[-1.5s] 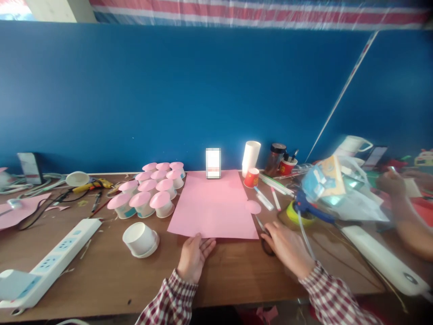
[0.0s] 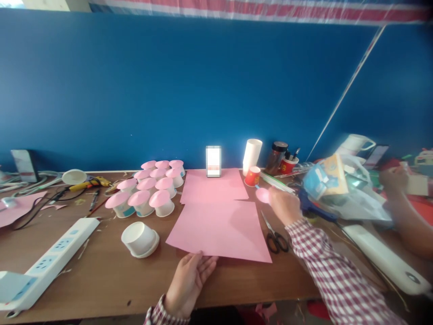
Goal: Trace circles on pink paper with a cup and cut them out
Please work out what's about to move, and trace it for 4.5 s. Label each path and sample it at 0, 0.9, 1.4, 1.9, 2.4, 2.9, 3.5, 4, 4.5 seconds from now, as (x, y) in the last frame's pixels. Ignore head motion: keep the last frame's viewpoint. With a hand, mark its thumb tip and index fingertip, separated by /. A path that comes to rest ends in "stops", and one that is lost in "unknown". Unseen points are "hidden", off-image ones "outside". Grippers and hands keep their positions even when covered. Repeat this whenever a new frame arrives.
small pink paper circle: (263, 195) (264, 186) stops
left hand: (204, 251)/(204, 254) (211, 264)/(209, 268) (211, 256)/(210, 259) (216, 266)/(225, 275) (212, 250)/(210, 231) (212, 249)/(210, 231) (211, 249)/(209, 230) stops
right hand: (272, 193)/(274, 196) (243, 210)/(241, 205) (242, 217)/(238, 209) (239, 236)/(235, 223) (237, 238)/(234, 226) (237, 236)/(234, 225) (237, 237)/(233, 224) (244, 220)/(239, 209) (249, 176)/(258, 167)

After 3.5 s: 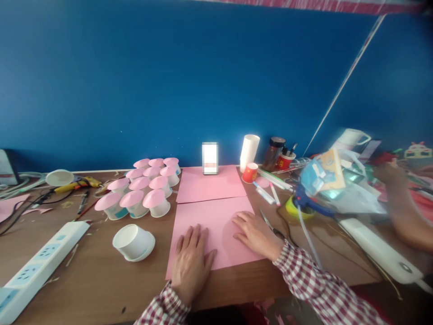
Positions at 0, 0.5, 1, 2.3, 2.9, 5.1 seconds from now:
red paper cup: (250, 172) (250, 172) (250, 173) (194, 202) (180, 209) (180, 203)
right hand: (236, 235)/(232, 222) (242, 218)/(238, 207) (247, 172)/(256, 164) (200, 201)/(202, 186) (185, 212)/(186, 196) (191, 214)/(189, 196)

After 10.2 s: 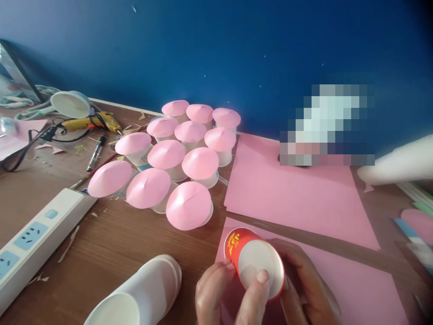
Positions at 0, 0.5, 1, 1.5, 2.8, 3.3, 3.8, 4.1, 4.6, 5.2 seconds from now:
red paper cup: (254, 261) (255, 261) (255, 262) (253, 265) (263, 270) (264, 273) stops
white marker with blue end: (421, 254) (421, 254) (421, 254) (421, 254) (421, 254) (421, 254) (421, 254) (421, 254) (421, 254) (378, 318)
white pen with light blue cap: (411, 236) (411, 236) (411, 236) (411, 236) (411, 236) (423, 242) outside outside outside hidden
right hand: (275, 275)/(271, 243) (275, 277)/(272, 242) (269, 284)/(269, 239) (252, 281)/(262, 241) (264, 290)/(271, 248) outside unknown

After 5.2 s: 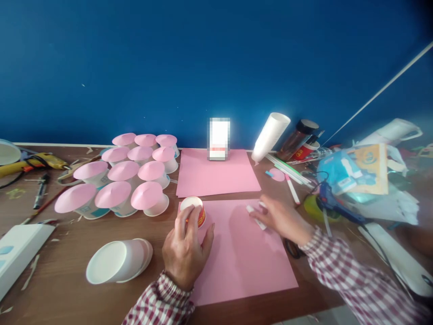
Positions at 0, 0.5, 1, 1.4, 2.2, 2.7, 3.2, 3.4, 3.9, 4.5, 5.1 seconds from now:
white marker with blue end: (256, 217) (274, 188) (286, 184) (263, 184) (182, 163) (155, 198) (151, 196) (154, 195) (156, 197) stops
left hand: (208, 225)/(200, 206) (207, 224)/(200, 207) (207, 226)/(200, 207) (207, 228)/(196, 209) (206, 232)/(199, 213) (205, 234)/(201, 215) stops
right hand: (255, 210)/(264, 209) (273, 192)/(279, 188) (277, 179)/(272, 177) (254, 181)/(258, 173) (181, 169)/(181, 171) (162, 199)/(166, 204) (159, 199)/(161, 207) (161, 198)/(166, 204) (163, 200)/(167, 207) stops

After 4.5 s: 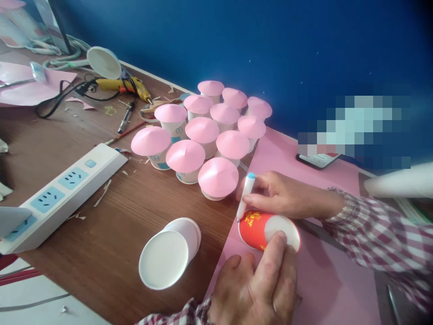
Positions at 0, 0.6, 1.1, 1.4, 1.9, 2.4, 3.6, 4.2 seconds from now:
red paper cup: (269, 232) (269, 232) (268, 232) (269, 231) (269, 230) (271, 229) (289, 243) (298, 261)
white marker with blue end: (246, 197) (248, 197) (255, 191) (264, 190) (280, 193) (300, 204) (322, 246) (321, 281)
left hand: (283, 280)/(285, 247) (280, 279)/(284, 249) (281, 278)/(283, 247) (285, 279)/(282, 246) (289, 279)/(286, 246) (279, 270)/(286, 245) (274, 273)/(296, 244) (273, 283)/(301, 239)
right hand: (247, 199)/(245, 213) (249, 201)/(248, 214) (258, 195)/(254, 210) (266, 193)/(259, 200) (283, 196)/(273, 202) (304, 209)/(290, 206) (328, 255)/(309, 240) (327, 293)/(311, 277)

